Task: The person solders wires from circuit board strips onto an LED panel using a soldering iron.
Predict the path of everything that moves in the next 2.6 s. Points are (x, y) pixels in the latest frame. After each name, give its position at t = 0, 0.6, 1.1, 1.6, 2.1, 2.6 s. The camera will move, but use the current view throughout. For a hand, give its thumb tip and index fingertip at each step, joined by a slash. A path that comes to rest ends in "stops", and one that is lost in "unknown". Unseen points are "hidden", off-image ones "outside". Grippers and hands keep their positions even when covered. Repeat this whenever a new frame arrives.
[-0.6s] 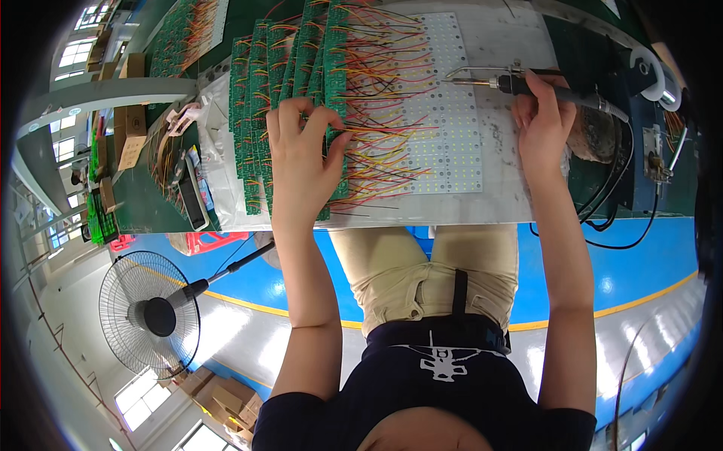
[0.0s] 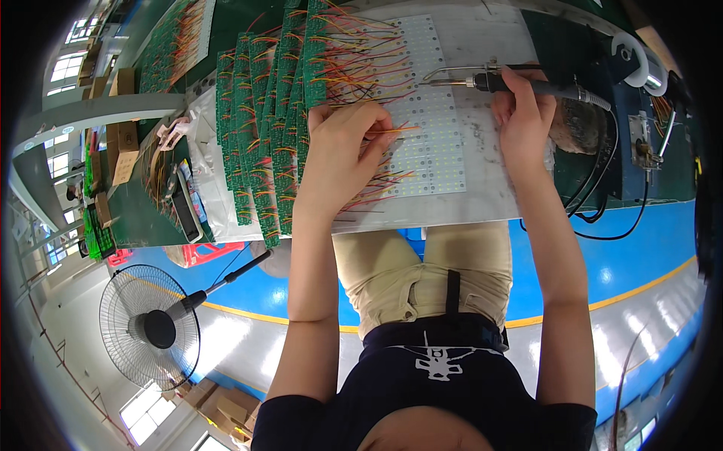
yellow wire lead: (392, 130) (389, 100) (393, 94) (400, 95) stops
left hand: (389, 137)/(386, 128) (386, 113)/(387, 114) (389, 106)/(388, 103) stops

